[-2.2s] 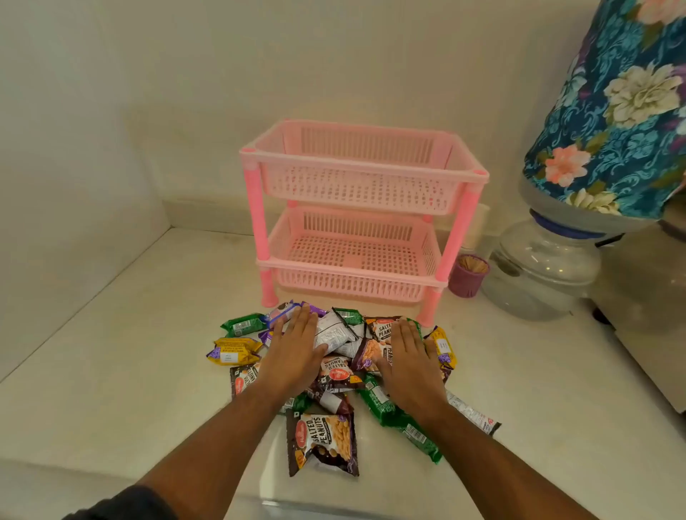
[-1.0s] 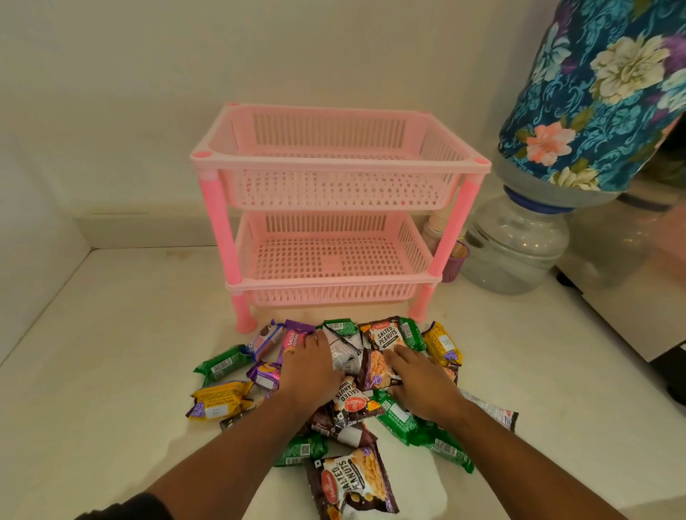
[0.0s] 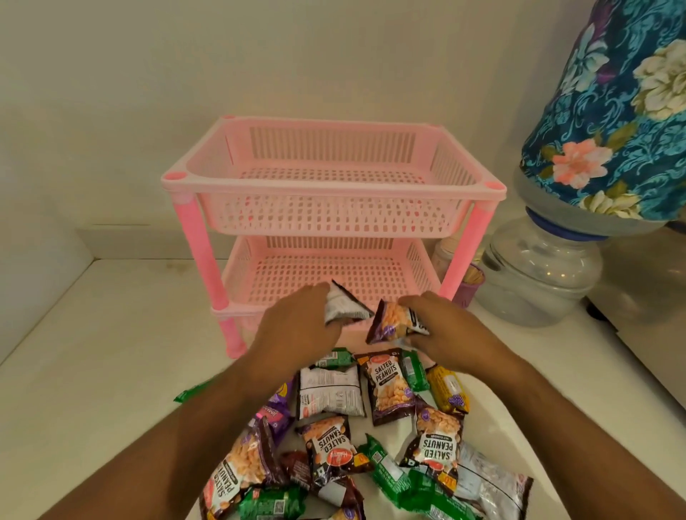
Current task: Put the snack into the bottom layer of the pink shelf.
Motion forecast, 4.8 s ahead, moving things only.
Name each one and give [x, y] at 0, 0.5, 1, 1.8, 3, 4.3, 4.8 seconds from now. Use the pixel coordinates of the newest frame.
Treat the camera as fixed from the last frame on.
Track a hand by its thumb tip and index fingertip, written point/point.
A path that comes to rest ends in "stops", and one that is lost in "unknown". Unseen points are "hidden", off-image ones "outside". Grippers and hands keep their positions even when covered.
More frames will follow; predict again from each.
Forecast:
silver-backed snack packet: [342, 305] [335, 268] [345, 291] [347, 296] [324, 300] stops
salted peanuts packet: [394, 322] [375, 271] [374, 292] [375, 297] [382, 293] stops
silver-backed snack packet: [330, 391] [330, 391] [330, 391] [330, 391] [347, 392] [345, 387] [311, 274]
green biscuit packet: [388, 470] [388, 470] [388, 470] [388, 470] [388, 470] [373, 450] [376, 353]
left hand: [347, 315]/[333, 295] [317, 278]/[327, 245] [330, 297]/[335, 280] [335, 301]/[339, 296] [353, 376]/[352, 364] [334, 396]/[345, 364] [307, 286]/[309, 252]
right hand: [401, 339]/[398, 297] [391, 278]/[385, 253] [388, 291]/[383, 276] [389, 299]/[390, 296] [391, 312]/[390, 300] [378, 469]/[381, 437] [370, 373]/[375, 343]

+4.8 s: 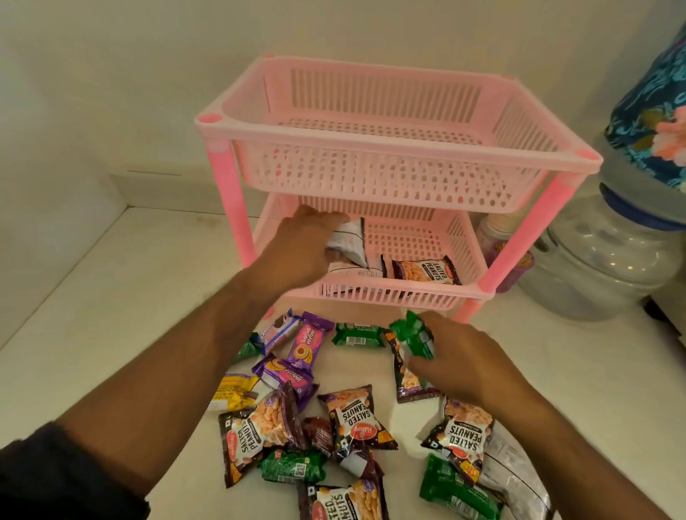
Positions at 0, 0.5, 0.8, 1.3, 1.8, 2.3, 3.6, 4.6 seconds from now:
silver-backed snack packet: [347, 242] [323, 250] [315, 259] [317, 261] [321, 259] [302, 245] stops
green biscuit packet: [414, 335] [408, 228] [414, 240] [415, 246] [415, 250] [428, 248] stops
purple biscuit packet: [308, 342] [308, 342] [308, 342] [308, 342] [308, 342] [308, 342] [329, 333] [354, 224]
green biscuit packet: [359, 336] [359, 336] [359, 336] [359, 336] [359, 336] [359, 336] [350, 346] [396, 229]
left hand: [343, 255]/[347, 218] [312, 258]/[317, 236] [308, 270]/[312, 247] [312, 268]/[302, 261] [316, 251]/[306, 253] [359, 292]/[348, 302] [322, 350]/[318, 329] [330, 238]/[348, 218]
right hand: [405, 354]/[412, 323] [422, 241]/[410, 218] [426, 243]/[413, 229] [430, 251]/[422, 243] [430, 255]/[421, 244] [433, 251]/[426, 237] [364, 357]/[361, 337] [402, 245]/[403, 229]

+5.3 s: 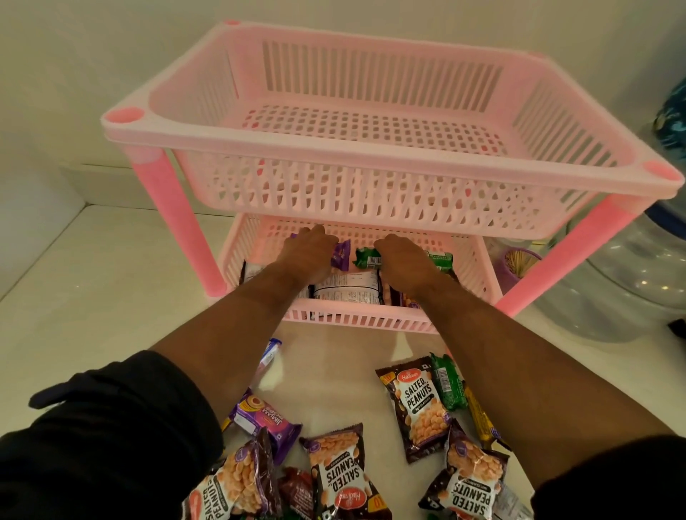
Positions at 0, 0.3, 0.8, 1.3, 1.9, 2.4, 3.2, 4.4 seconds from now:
purple biscuit packet: [339, 254] [340, 254] [314, 259] stops
brown and white snack packet: [299, 493] [299, 493] [299, 493] [299, 493] [299, 493] [324, 509] [337, 483] [288, 217]
green biscuit packet: [448, 382] [448, 382] [448, 382] [448, 382] [448, 382] [448, 382] [448, 382] [434, 365]
salted peanuts packet: [343, 474] [343, 474] [343, 474] [343, 474] [343, 474] [350, 485] [361, 448] [367, 452]
left hand: [328, 268]/[334, 246] [334, 270]/[335, 239] [336, 264]/[352, 235] [256, 314]/[276, 312] [256, 447]/[266, 422] outside/[316, 476] [323, 488]/[341, 444] [282, 224]/[270, 232]
right hand: [391, 269]/[379, 254] [388, 272]/[376, 251] [392, 270]/[374, 236] [377, 284]/[366, 264] [345, 399]/[343, 382] [322, 455]/[349, 428] [352, 436]/[355, 400] [443, 372]/[447, 358]

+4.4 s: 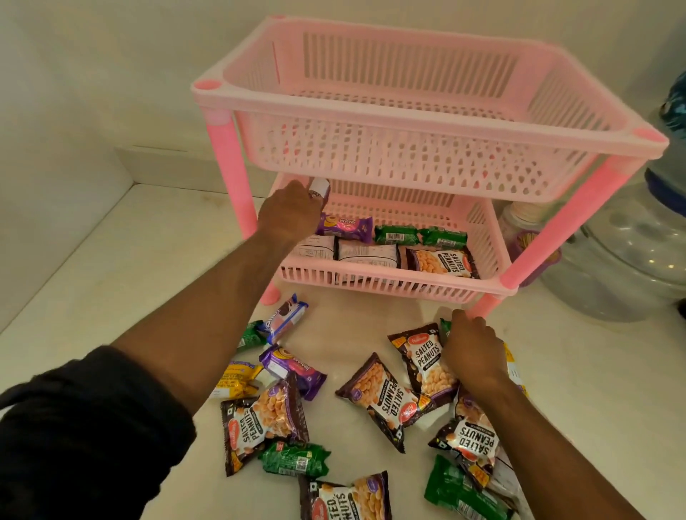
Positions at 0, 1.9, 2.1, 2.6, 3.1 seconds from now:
brown and white snack packet: [318, 190] hidden hidden [309, 209] [309, 209]
green biscuit packet: [446, 329] [336, 201] [350, 203] [344, 206] [344, 206]
green biscuit packet: [464, 493] [464, 493] [464, 493] [464, 493] [487, 516]
left hand: [313, 195]/[302, 203] [317, 211]/[312, 188] [330, 219]/[330, 178] [392, 311]/[391, 299] outside/[493, 487]
right hand: [454, 336]/[458, 324] [340, 205]/[341, 206] [357, 212]/[351, 196] [429, 280]/[416, 268] [523, 354]/[520, 342]

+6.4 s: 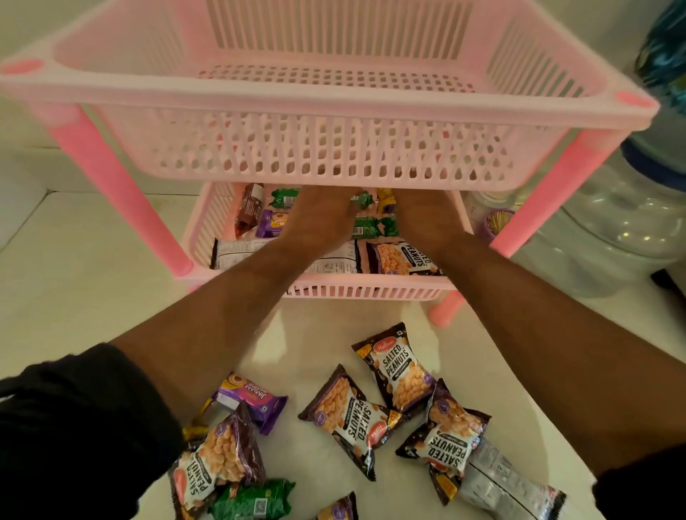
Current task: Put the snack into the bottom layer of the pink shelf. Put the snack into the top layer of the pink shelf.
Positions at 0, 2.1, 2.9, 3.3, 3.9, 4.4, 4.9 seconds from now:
green biscuit packet: [362, 199] [347, 202] stops
yellow biscuit packet: [386, 199] [402, 202] stops
salted peanuts packet: [350, 419] [441, 419] [396, 26] [401, 102] [393, 110] [393, 122] [397, 120]
salted peanuts packet: [447, 440] [516, 454] [525, 18] [468, 80] [483, 103] [468, 120] [480, 124]
left hand: [356, 212]/[357, 197] [467, 495]/[499, 332] [417, 5]/outside [418, 88]/[386, 83] [450, 53]/[377, 62] [388, 107]/[366, 107] [418, 105]/[381, 101]
right hand: [412, 213]/[399, 196] [491, 517]/[450, 440] [511, 57]/outside [480, 107]/[456, 41] [501, 122]/[461, 66] [487, 105]/[467, 107] [491, 91]/[470, 90]

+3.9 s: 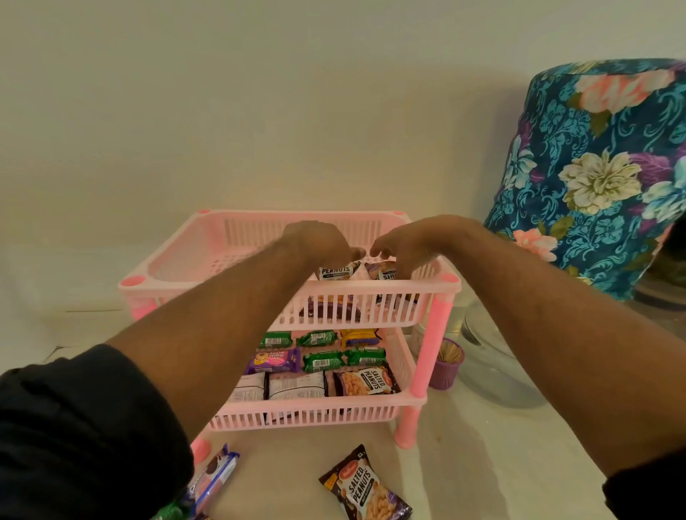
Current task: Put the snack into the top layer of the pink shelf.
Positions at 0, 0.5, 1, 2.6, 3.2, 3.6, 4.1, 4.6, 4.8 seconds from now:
salted peanuts packet: [337, 281] [337, 288] [338, 288] [299, 300] stops
salted peanuts packet: [387, 276] [380, 285] [386, 288] [375, 295] [375, 295] [375, 295] hidden hidden hidden
salted peanuts packet: [364, 489] [364, 489] [364, 489] outside [355, 402] [244, 211] [227, 267] [226, 297] [225, 281]
silver-backed peanuts packet: outside outside outside outside [455, 432] [342, 196] [279, 264] [280, 277] [283, 275]
left hand: [363, 253]/[325, 255] [333, 279]/[320, 280] [349, 280]/[327, 278] [348, 513]/[369, 482] [343, 407]/[359, 357] [237, 193]/[214, 178] [230, 254]/[213, 243] [243, 273]/[215, 268] [228, 258]/[221, 253]
right hand: [397, 286]/[374, 255] [389, 277]/[380, 277] [388, 271]/[378, 270] outside [476, 488]/[432, 401] [331, 186]/[347, 188] [270, 254]/[280, 259] [265, 253]/[274, 254] [273, 264]/[284, 254]

